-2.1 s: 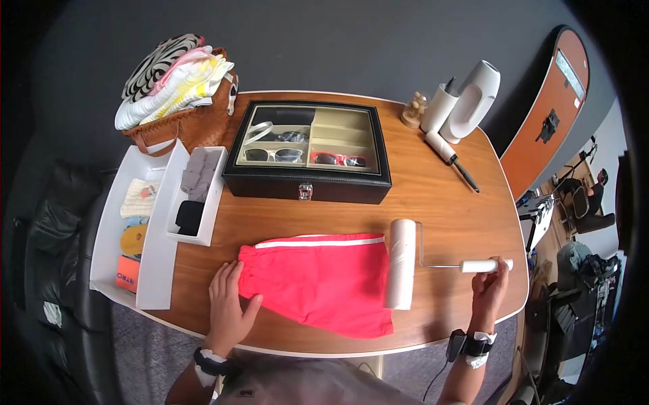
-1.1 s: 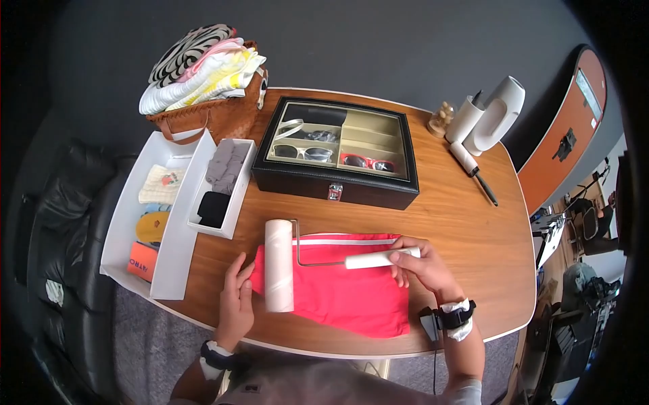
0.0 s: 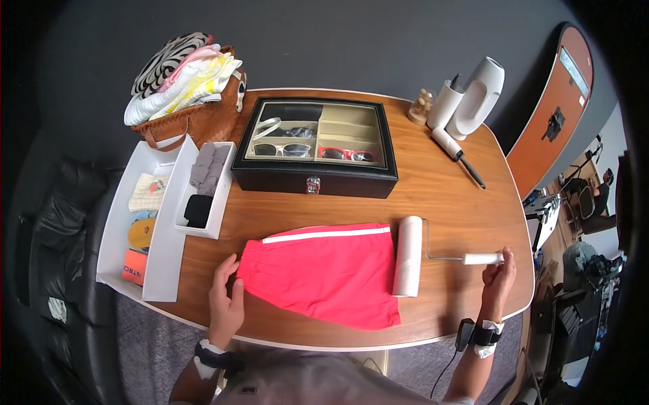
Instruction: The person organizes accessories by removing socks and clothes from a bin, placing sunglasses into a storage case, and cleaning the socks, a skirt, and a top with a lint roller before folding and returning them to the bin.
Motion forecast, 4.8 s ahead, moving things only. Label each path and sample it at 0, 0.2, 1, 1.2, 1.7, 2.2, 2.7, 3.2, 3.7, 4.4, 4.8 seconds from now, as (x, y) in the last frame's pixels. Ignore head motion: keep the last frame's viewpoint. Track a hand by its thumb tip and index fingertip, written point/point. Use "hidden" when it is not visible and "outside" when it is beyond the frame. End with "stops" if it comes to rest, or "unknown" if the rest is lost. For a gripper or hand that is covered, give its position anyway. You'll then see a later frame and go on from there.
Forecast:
large white lint roller with white handle: (409, 257) (417, 268) (283, 311) (253, 318) (317, 298) (411, 281) (334, 245) (248, 236) (335, 253) (446, 204) (446, 204)
left hand: (239, 280)/(233, 257) (239, 280)/(233, 257) (220, 276)/(228, 256) (206, 275)/(223, 252) (215, 276)/(229, 257) (229, 278)/(234, 262) (235, 279)/(234, 261) (208, 284)/(230, 262) (224, 278)/(228, 256) (264, 259)/(256, 234) (261, 259)/(256, 239)
right hand: (508, 248)/(501, 257) (516, 265)/(506, 273) (407, 282)/(404, 283) (368, 275)/(366, 278) (440, 269)/(431, 274) (513, 279)/(502, 282) (454, 228)/(445, 237) (361, 248)/(358, 250) (452, 244)/(443, 249) (498, 267)/(492, 271) (484, 265)/(487, 262)

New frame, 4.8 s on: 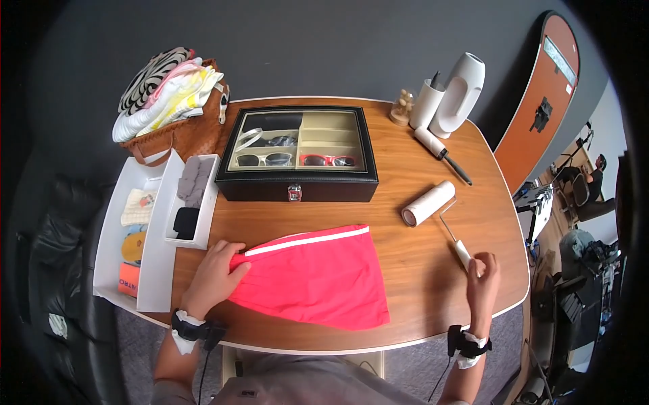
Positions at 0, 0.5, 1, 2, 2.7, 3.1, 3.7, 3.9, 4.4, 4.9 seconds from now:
red shorts with white stripes: (315, 276) (310, 280) (313, 277) (320, 283) (321, 289) (317, 287) (318, 290) (317, 290) (317, 291) (322, 299)
left hand: (247, 267)/(242, 248) (245, 277)/(238, 257) (247, 272)/(243, 253) (249, 331)/(250, 311) (262, 293)/(245, 287) (249, 274)/(240, 274) (269, 306)/(243, 273) (268, 306)/(244, 273) (261, 301)/(252, 278) (233, 299)/(218, 270)
right hand: (472, 262)/(475, 259) (359, 244)/(361, 230) (376, 244)/(376, 237) (394, 351)/(384, 343) (386, 298)/(392, 291) (386, 300)/(393, 293) (370, 313)/(380, 280) (377, 308)/(387, 279) (379, 315)/(385, 281) (421, 304)/(420, 285)

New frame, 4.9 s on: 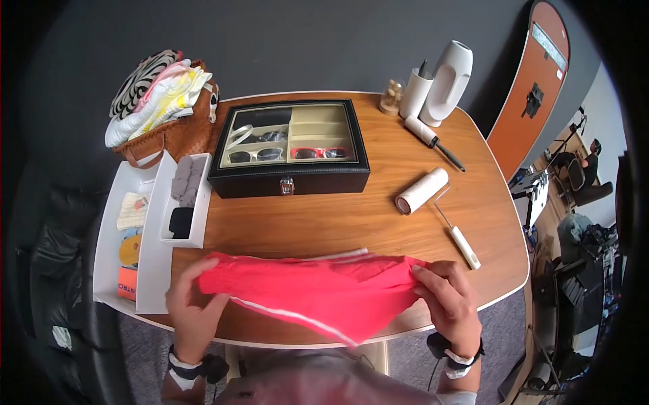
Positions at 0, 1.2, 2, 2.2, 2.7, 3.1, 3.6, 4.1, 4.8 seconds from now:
red shorts with white stripes: (319, 290) (316, 277) stops
large white lint roller with white handle: (422, 191) (422, 191) (410, 206) (387, 243) (337, 264) (272, 262) (243, 259) (356, 252) (391, 289)
left hand: (229, 294)/(213, 265) (263, 299)/(241, 261) (250, 294)/(230, 261) (238, 287)/(226, 260) (231, 283)/(222, 263) (231, 284)/(218, 261) (236, 286)/(219, 258) (251, 292)/(240, 267) (241, 287)/(235, 267)
right hand: (420, 290)/(417, 270) (467, 259)/(477, 245) (505, 251)/(491, 252) (498, 252)/(484, 257) (451, 245)/(444, 250) (384, 248)/(377, 251) (356, 239)/(349, 244) (459, 225)/(452, 232) (497, 260)/(488, 269)

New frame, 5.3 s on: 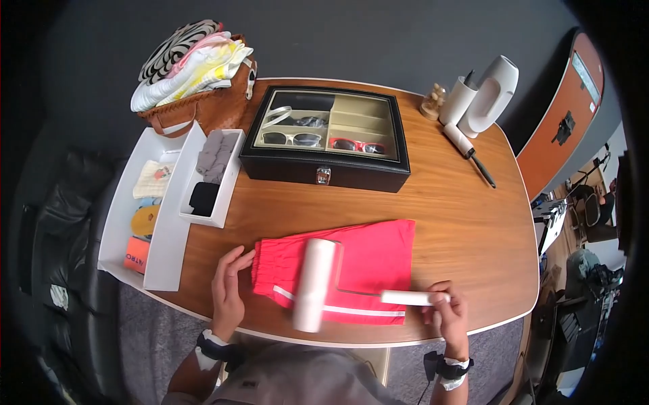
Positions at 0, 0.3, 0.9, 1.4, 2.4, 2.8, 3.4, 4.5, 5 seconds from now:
red shorts with white stripes: (343, 273) (343, 273) (343, 273) (343, 273) (343, 273) (343, 273) (343, 273) (339, 248) (335, 263)
large white lint roller with white handle: (314, 285) (273, 277) (353, 286) (424, 274) (309, 234) (415, 253) (430, 245) (438, 244) (438, 244)
left hand: (230, 267)/(241, 248) (213, 266)/(239, 244) (259, 274)/(254, 254) (258, 275)/(254, 257) (258, 275)/(240, 244) (259, 275)/(244, 247) (272, 255)/(269, 232) (248, 270)/(251, 256) (281, 289)/(274, 257)
right hand: (436, 293)/(429, 292) (394, 294)/(388, 289) (474, 285)/(466, 284) (526, 282)/(516, 281) (438, 233)/(430, 235) (515, 258)/(505, 258) (501, 270)/(508, 268) (412, 306)/(412, 296) (498, 280)/(504, 268)

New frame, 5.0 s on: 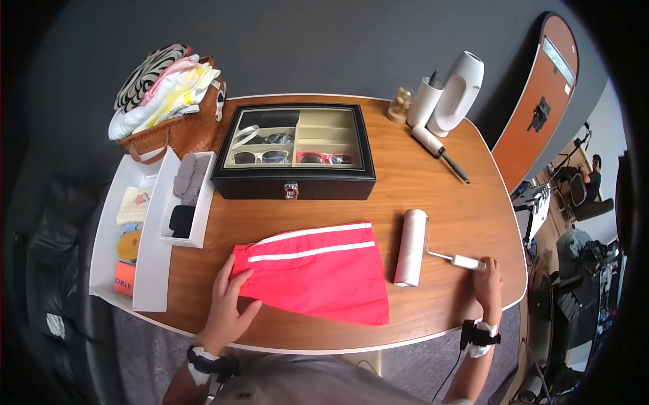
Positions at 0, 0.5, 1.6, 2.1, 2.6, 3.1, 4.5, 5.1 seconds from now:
large white lint roller with white handle: (411, 248) (405, 247) (247, 262) (273, 266) (385, 270) (344, 283) (374, 269) (414, 239)
left hand: (260, 302)/(251, 272) (253, 297)/(236, 265) (206, 286)/(209, 259) (229, 284)/(222, 263) (230, 284)/(224, 263) (226, 283)/(222, 264) (236, 288)/(228, 266) (258, 299)/(257, 274)
right hand: (482, 273)/(486, 261) (509, 256)/(495, 259) (360, 242)/(361, 254) (390, 257)/(388, 264) (493, 265)/(482, 269) (462, 272)/(451, 274) (470, 254)/(463, 255) (491, 254)/(485, 255)

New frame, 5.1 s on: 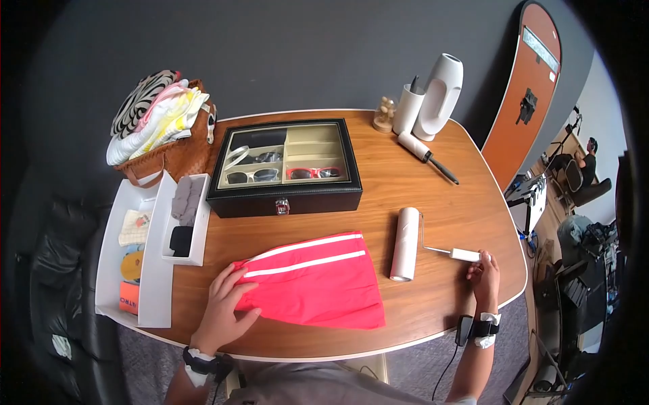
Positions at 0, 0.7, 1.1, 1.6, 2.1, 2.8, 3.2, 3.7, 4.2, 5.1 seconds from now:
red shorts with white stripes: (312, 282) (289, 273) (301, 293) (285, 313) (284, 299) (287, 294) (291, 304) (292, 317) (286, 306) (285, 317)
large white lint roller with white handle: (406, 244) (378, 238) stops
left hand: (257, 311)/(254, 286) (252, 333)/(239, 302) (274, 374)/(286, 352) (281, 385)/(278, 369) (248, 297)/(233, 273) (295, 337)/(299, 309) (261, 346)/(279, 337) (278, 361)/(279, 352) (273, 322)/(266, 311) (235, 319)/(229, 304)
right hand: (486, 251)/(479, 252) (475, 263)/(492, 251) (342, 346)/(336, 327) (315, 388)/(295, 360) (285, 304)/(287, 299) (339, 294)/(317, 276) (335, 365)/(323, 345) (322, 361)/(311, 349) (299, 342)/(284, 317) (288, 320)/(283, 291)

